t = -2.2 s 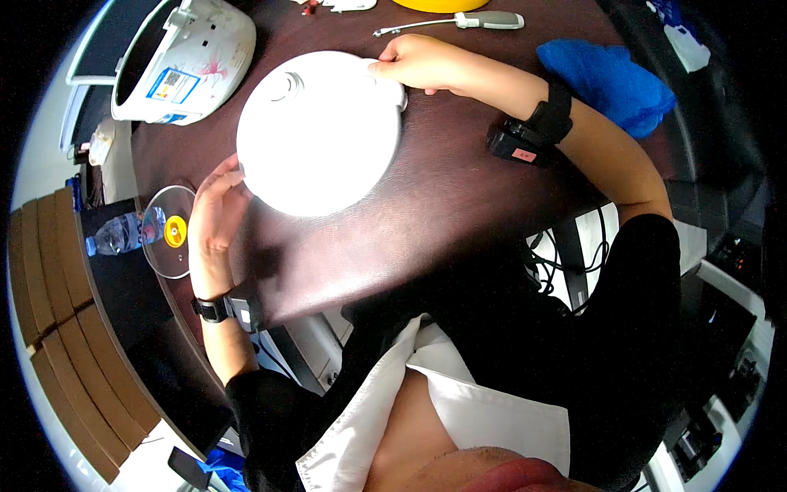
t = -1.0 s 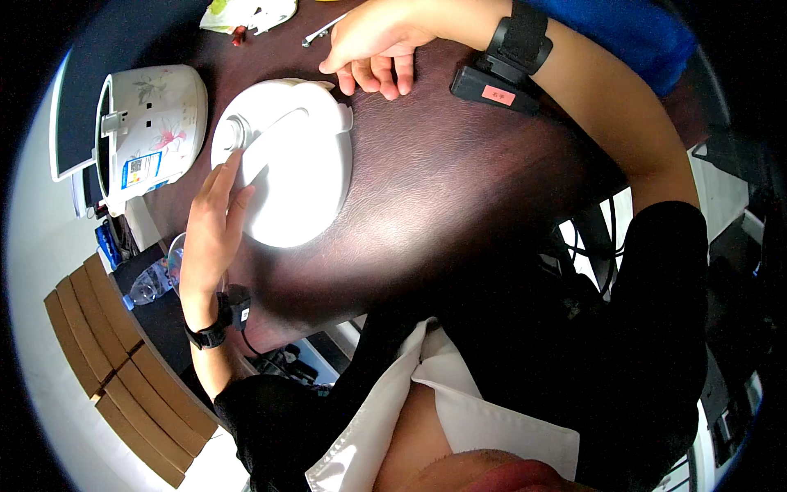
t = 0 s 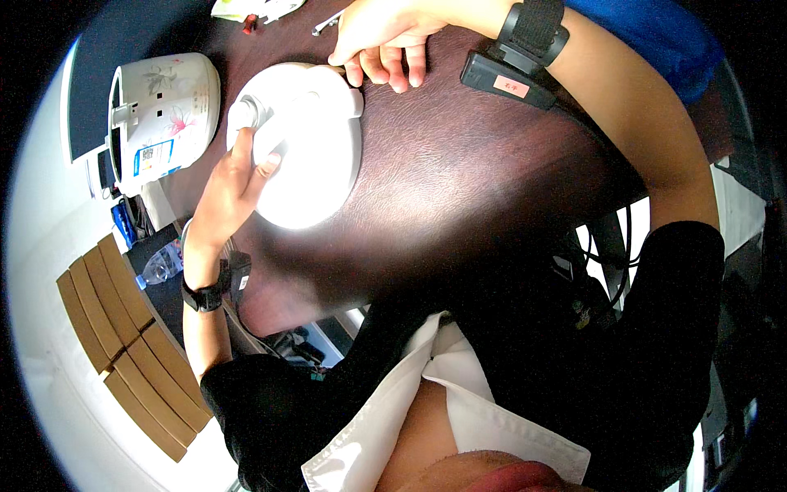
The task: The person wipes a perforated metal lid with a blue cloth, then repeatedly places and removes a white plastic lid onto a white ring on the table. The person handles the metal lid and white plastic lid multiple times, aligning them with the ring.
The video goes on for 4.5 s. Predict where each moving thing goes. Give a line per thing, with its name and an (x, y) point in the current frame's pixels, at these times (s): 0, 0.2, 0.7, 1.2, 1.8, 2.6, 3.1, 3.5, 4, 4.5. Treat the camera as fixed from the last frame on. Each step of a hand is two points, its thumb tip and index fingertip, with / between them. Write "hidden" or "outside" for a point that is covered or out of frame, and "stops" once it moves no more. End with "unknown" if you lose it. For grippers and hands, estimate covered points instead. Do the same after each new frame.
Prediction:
white plastic lid: (294, 144) (294, 146) (294, 144) (294, 147) (240, 169) (245, 243) (246, 243) (236, 222) (230, 217) (229, 217)
left hand: (274, 154)/(262, 129) (275, 155)/(261, 125) (274, 155)/(261, 131) (274, 157)/(257, 134) (209, 183)/(198, 155) (226, 254)/(219, 243) (230, 252)/(221, 244) (221, 226)/(211, 224) (225, 210)/(199, 203) (311, 207)/(297, 180)
right hand: (338, 58)/(364, 80) (335, 59)/(363, 83) (337, 64)/(364, 82) (341, 66)/(366, 82) (332, 66)/(367, 81) (334, 67)/(373, 76) (333, 66)/(373, 76) (336, 62)/(376, 73) (337, 98)/(397, 81) (343, 97)/(402, 78)

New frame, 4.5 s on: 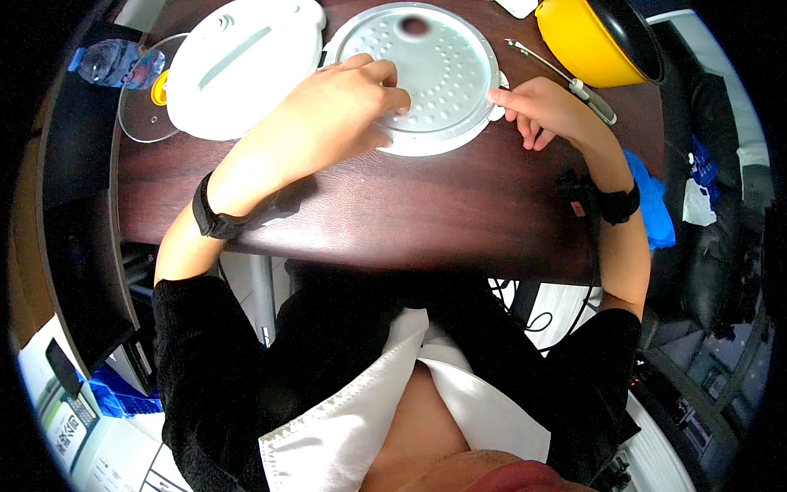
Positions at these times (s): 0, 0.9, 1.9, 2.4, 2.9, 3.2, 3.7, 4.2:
perforated metal lid with white ring: (412, 77) (420, 82) (450, 85) stops
left hand: (373, 133)/(396, 102) (403, 135)/(409, 128) (372, 91)/(389, 75) (427, 142)/(442, 129) (422, 143)/(441, 132) (427, 152)/(446, 135) (434, 155)/(485, 132) (436, 145)/(494, 92)
right hand: (485, 93)/(512, 120) (506, 99)/(521, 108) (514, 148)/(488, 128) (509, 138)/(502, 119) (541, 103)/(527, 83) (523, 102)/(521, 76) (518, 107)/(524, 85) (520, 110)/(518, 68)

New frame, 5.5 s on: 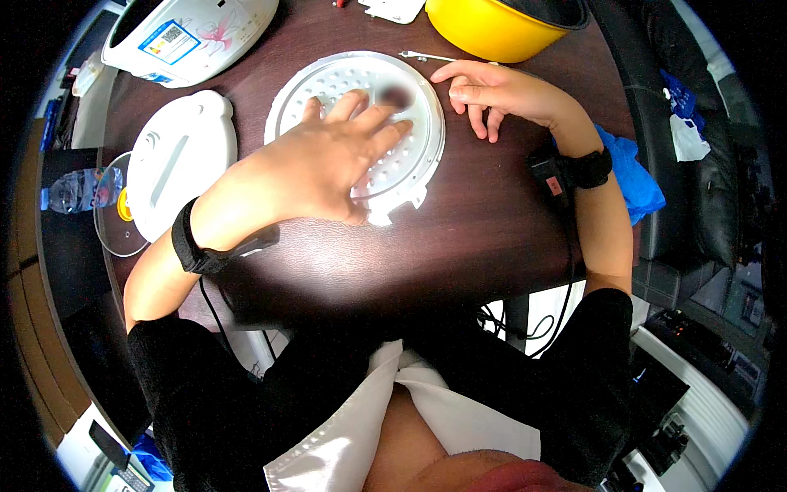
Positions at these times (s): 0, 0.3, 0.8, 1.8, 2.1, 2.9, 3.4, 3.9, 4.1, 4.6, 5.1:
left hand: (348, 204)/(404, 121) (345, 205)/(403, 124) (340, 207)/(404, 131) (351, 202)/(403, 128) (355, 204)/(404, 130) (320, 216)/(361, 195) (321, 186)/(323, 124) (325, 203)/(323, 120) (325, 201)/(321, 118) (329, 198)/(325, 120) (335, 201)/(325, 118)
right hand: (451, 87)/(434, 80) (450, 87)/(433, 81) (451, 87)/(433, 81) (449, 87)/(433, 82) (449, 86)/(433, 82) (447, 100)/(435, 87) (429, 145)/(435, 92) (427, 159)/(429, 82) (432, 170)/(400, 87) (410, 200)/(397, 177) (401, 208)/(392, 195)

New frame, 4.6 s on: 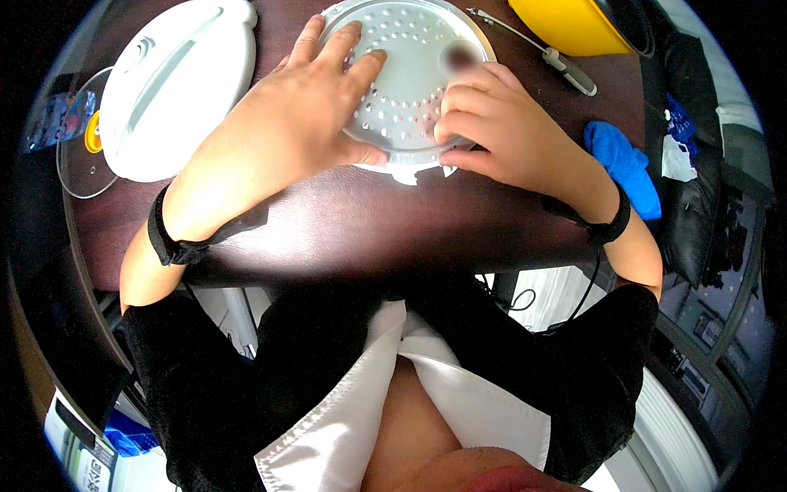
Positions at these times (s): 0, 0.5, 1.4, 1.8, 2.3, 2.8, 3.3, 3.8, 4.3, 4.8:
perforated metal lid with white ring: (401, 81) (400, 82) (402, 84) (400, 82) (394, 81) (392, 85) (397, 88) (399, 97) (374, 148) (370, 151)
left hand: (360, 140)/(380, 51) (364, 144)/(379, 49) (369, 149)/(386, 55) (374, 151)/(380, 57) (369, 154)/(378, 48) (365, 151)/(375, 39) (364, 121)/(368, 24) (349, 133)/(370, 34) (328, 157)/(376, 71) (329, 96)/(328, 51)
right hand: (451, 159)/(447, 132) (441, 166)/(438, 150) (440, 160)/(442, 141) (426, 41)/(415, 4) (414, 11)/outside (401, 6)/outside (403, 9)/(391, 2) (396, 13)/(403, 14) (420, 71)/(445, 75) (434, 86)/(464, 100)

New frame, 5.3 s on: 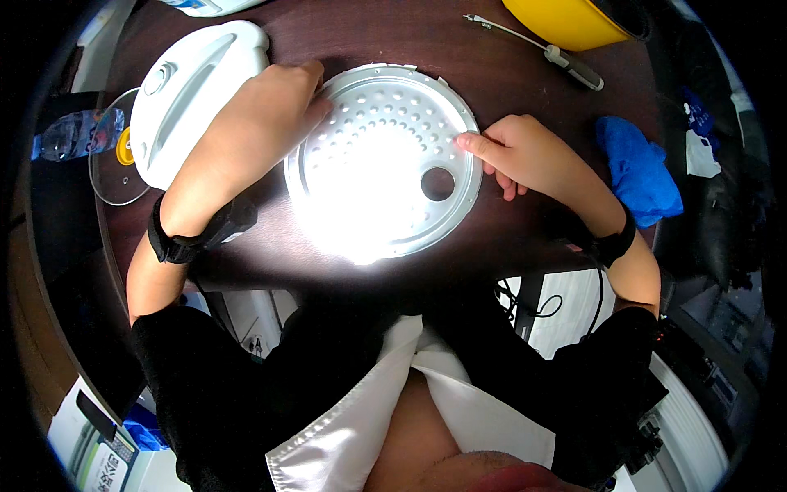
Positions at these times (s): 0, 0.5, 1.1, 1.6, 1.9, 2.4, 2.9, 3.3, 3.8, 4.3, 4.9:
perforated metal lid with white ring: (382, 161) (382, 162) (383, 162) (385, 163) (387, 164) (383, 162) (383, 162) (380, 167) (380, 168) (378, 168) (391, 147)
left hand: (324, 101)/(311, 84) (317, 105)/(316, 80) (315, 106)/(306, 93) (312, 118)/(298, 108) (312, 124)/(299, 118) (313, 118)/(304, 113) (318, 124)/(307, 115) (312, 126)/(311, 86) (311, 125)/(301, 105) (316, 126)/(314, 82) (326, 115)/(304, 86)
right hand: (457, 140)/(495, 175) (454, 144)/(493, 173) (454, 140)/(490, 169) (456, 137)/(491, 168) (455, 138)/(490, 167) (457, 139)/(493, 164) (463, 146)/(502, 158) (387, 234)/(418, 213) (378, 240)/(402, 210) (385, 255)/(400, 210) (439, 223)/(436, 182)

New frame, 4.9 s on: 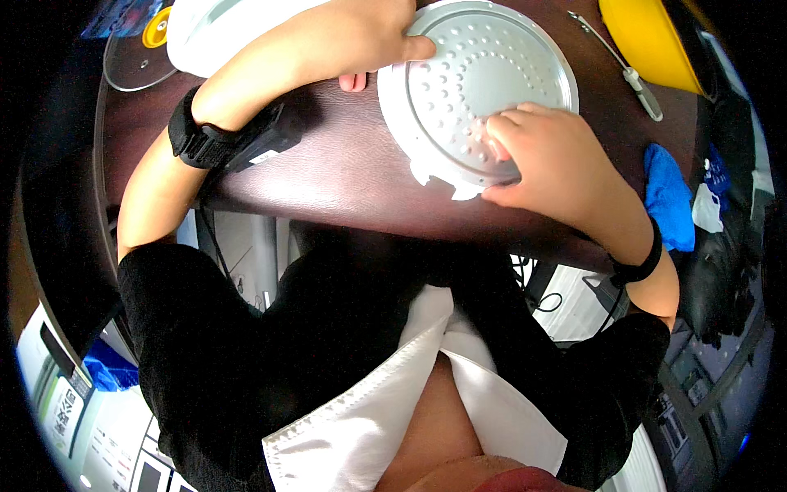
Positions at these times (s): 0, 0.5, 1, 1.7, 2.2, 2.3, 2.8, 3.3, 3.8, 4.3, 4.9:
perforated metal lid with white ring: (477, 95) (509, 48) (509, 51) (504, 50) stops
left hand: (426, 38)/(400, 7) (451, 22)/outside (446, 26)/outside (434, 32)/outside (435, 32)/outside (434, 38)/outside (419, 47)/outside (402, 26)/outside (358, 20)/(432, 33) (357, 44)/(443, 60) (385, 71)/(448, 74)
right hand: (495, 186)/(505, 145) (559, 130)/(574, 107) (543, 126)/(571, 110) (537, 128)/(542, 98) (537, 127)/(542, 100) (536, 126)/(541, 100) (535, 130)/(539, 104) (547, 120)/(571, 97) (548, 122)/(570, 99) (557, 121)/(588, 118) (553, 120)/(589, 116)

